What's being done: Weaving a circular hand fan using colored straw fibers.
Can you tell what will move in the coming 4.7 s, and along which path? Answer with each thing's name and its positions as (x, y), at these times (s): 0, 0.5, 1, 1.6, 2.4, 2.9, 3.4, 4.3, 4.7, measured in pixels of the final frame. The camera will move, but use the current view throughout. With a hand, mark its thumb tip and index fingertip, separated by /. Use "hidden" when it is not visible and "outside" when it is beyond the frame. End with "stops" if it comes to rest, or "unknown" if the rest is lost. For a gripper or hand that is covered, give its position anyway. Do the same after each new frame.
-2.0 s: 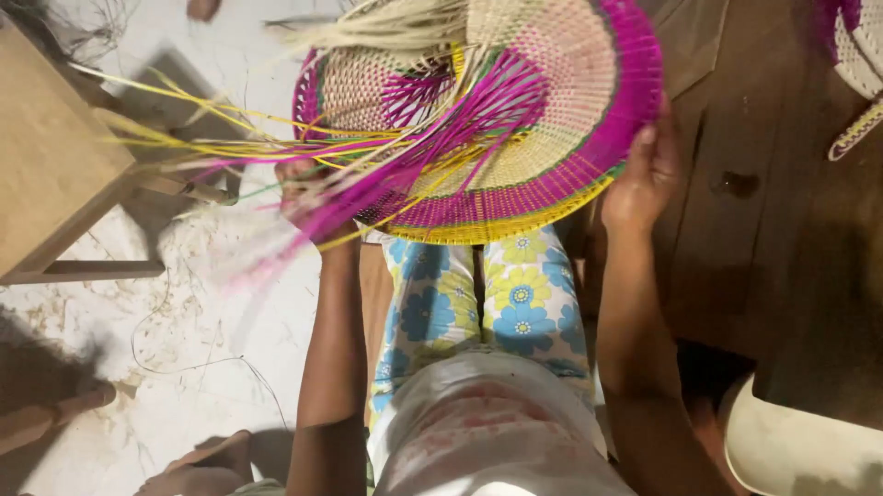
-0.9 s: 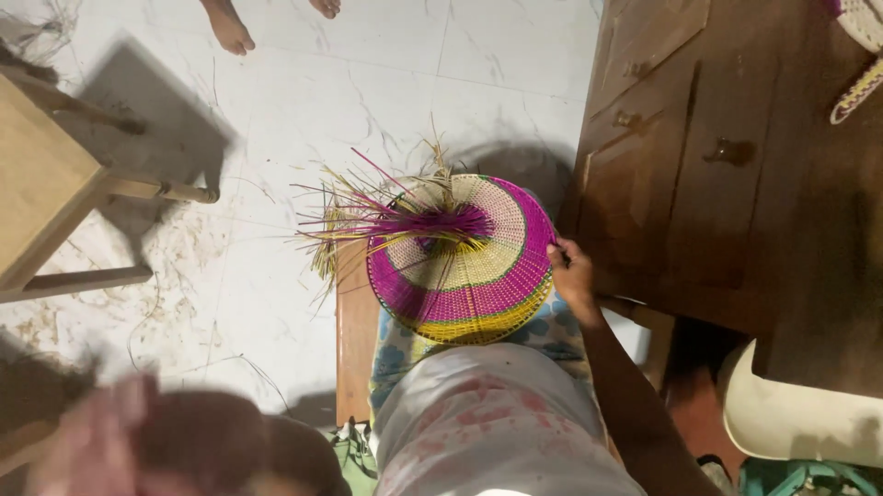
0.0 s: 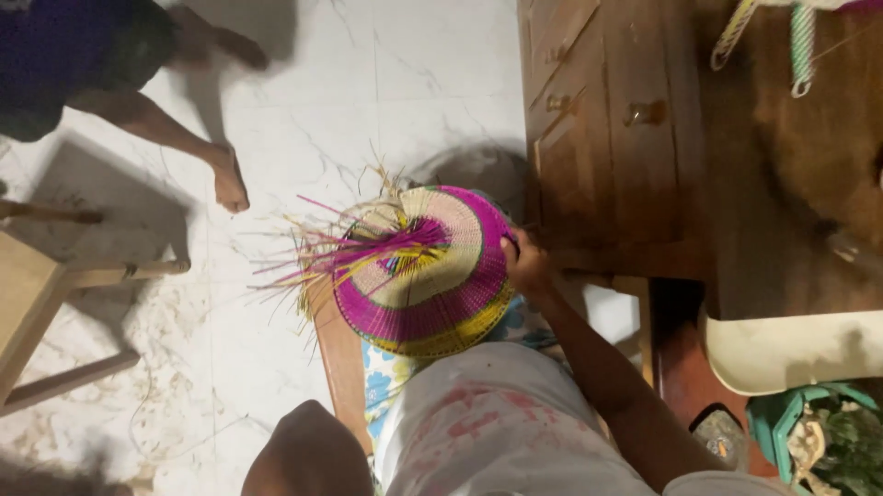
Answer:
round woven straw fan (pink, yellow and cream): (425, 269) (417, 271) (415, 276) (421, 276) (414, 267) (418, 227) (416, 220) (412, 229) (410, 229)
right hand: (501, 238)/(507, 228) (503, 260)/(508, 249) (503, 268)/(505, 251) (501, 271)/(508, 254) (504, 283)/(512, 254) (510, 230)/(526, 202) (411, 238)/(416, 218) (444, 322)/(448, 318) (455, 285)/(460, 275)

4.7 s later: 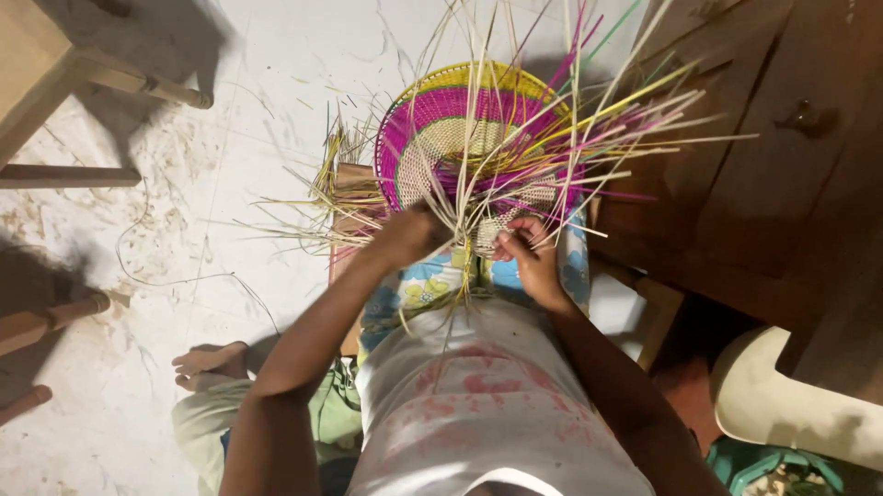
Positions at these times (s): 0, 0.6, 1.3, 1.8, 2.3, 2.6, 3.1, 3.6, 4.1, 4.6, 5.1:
round woven straw fan (pink, yellow and cream): (477, 158) (485, 161) (462, 160) (480, 151) (479, 147) (474, 150) (479, 156) (486, 153) (486, 164) (485, 179) (485, 181)
left hand: (445, 248)/(447, 239) (476, 213)/(468, 229) (576, 149)/(564, 90) (363, 120)/(321, 110) (473, 237)/(472, 153) (479, 212)/(489, 187) (465, 93)/(460, 98) (528, 107)/(482, 56) (503, 198)/(481, 154) (471, 250)/(477, 212) (473, 260)/(478, 236)
right hand: (501, 236)/(510, 228) (627, 315)/(660, 301) (477, 235)/(478, 233) (510, 220)/(509, 218) (494, 234)/(497, 223) (490, 232)/(492, 224) (487, 234)/(487, 227) (490, 236)/(491, 231) (492, 232)/(494, 223) (530, 195)/(532, 195) (571, 201)/(538, 166)

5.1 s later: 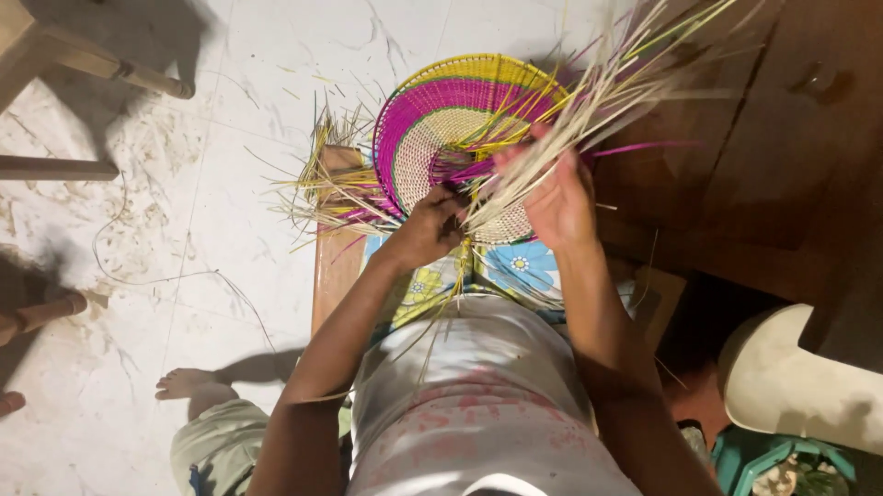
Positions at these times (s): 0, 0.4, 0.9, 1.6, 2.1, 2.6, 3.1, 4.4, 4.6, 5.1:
left hand: (464, 239)/(469, 214) (452, 198)/(454, 196) (428, 188)/(432, 194) (389, 169)/(427, 183) (395, 174)/(387, 183) (393, 177)/(389, 182) (392, 176)/(387, 183) (504, 189)/(509, 152) (481, 97)/(485, 96) (461, 205)/(505, 132)
right hand: (571, 162)/(534, 127) (459, 230)/(473, 205) (555, 234)/(570, 224) (613, 252)/(608, 262) (633, 259)/(693, 237) (469, 261)/(465, 255) (585, 111)/(654, 75) (444, 279)/(436, 232) (437, 283)/(435, 227) (437, 282)/(433, 225)

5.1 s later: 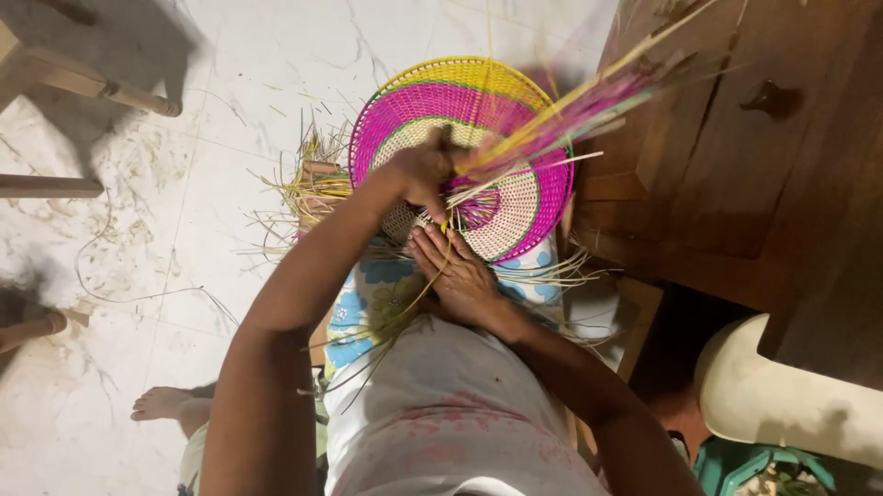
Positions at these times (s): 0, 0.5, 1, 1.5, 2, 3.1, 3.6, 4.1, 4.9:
left hand: (435, 222)/(477, 151) (434, 101)/(441, 96) (503, 153)/(490, 116) (451, 180)/(454, 173) (308, 217)/(309, 219) (425, 219)/(422, 233) (421, 224)/(429, 224) (432, 235)/(431, 233) (431, 218)/(431, 228)
right hand: (415, 299)/(410, 242) (408, 305)/(413, 244) (409, 299)/(422, 252) (460, 235)/(466, 218) (457, 242)/(459, 240) (455, 242)/(455, 241) (455, 242)/(455, 237) (460, 234)/(458, 233) (459, 241)/(470, 233)

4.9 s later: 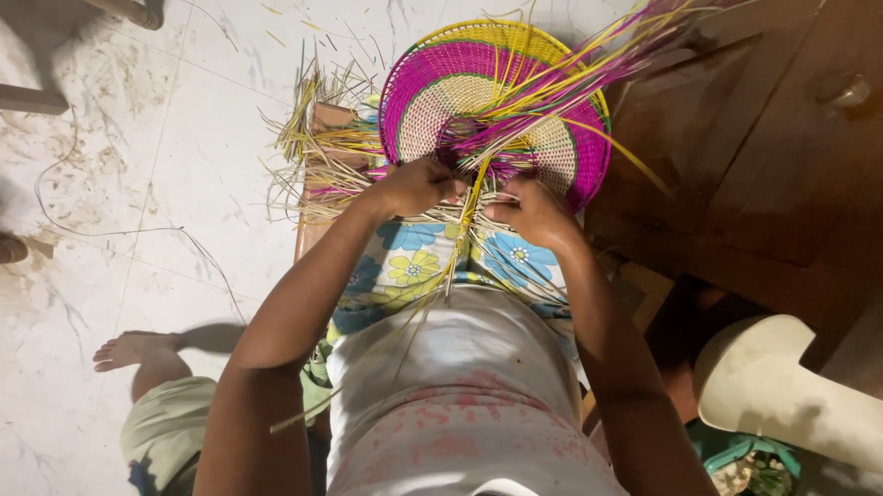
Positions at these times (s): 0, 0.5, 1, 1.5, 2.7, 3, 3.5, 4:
left hand: (462, 185)/(459, 196) (471, 162)/(469, 178) (484, 183)/(483, 200) (472, 173)/(472, 189) (466, 184)/(473, 169) (462, 170)/(469, 175) (465, 181)/(472, 179) (406, 160)/(420, 167)
right hand: (488, 213)/(498, 205) (468, 191)/(474, 202) (494, 185)/(488, 195) (522, 172)/(520, 165) (657, 232)/(660, 229) (630, 306)/(640, 315) (486, 177)/(502, 179) (473, 192)/(484, 202)

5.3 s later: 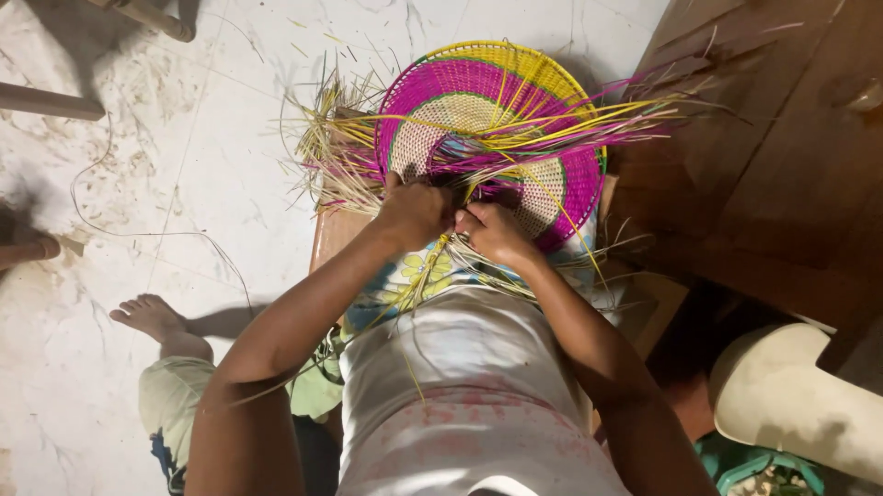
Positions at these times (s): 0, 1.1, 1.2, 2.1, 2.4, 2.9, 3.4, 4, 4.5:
left hand: (451, 222)/(444, 217) (446, 225)/(437, 225) (445, 223)/(437, 223) (440, 240)/(438, 240) (427, 235)/(433, 233) (442, 261)/(438, 248) (448, 255)/(456, 218) (174, 298)/(158, 291) (444, 242)/(448, 236)
right hand: (454, 213)/(457, 231) (460, 232)/(463, 242) (459, 231)/(464, 240) (459, 233)/(451, 219) (447, 249)/(443, 237) (461, 227)/(457, 242) (454, 235)/(462, 258) (454, 240)/(453, 251) (455, 240)/(457, 250)

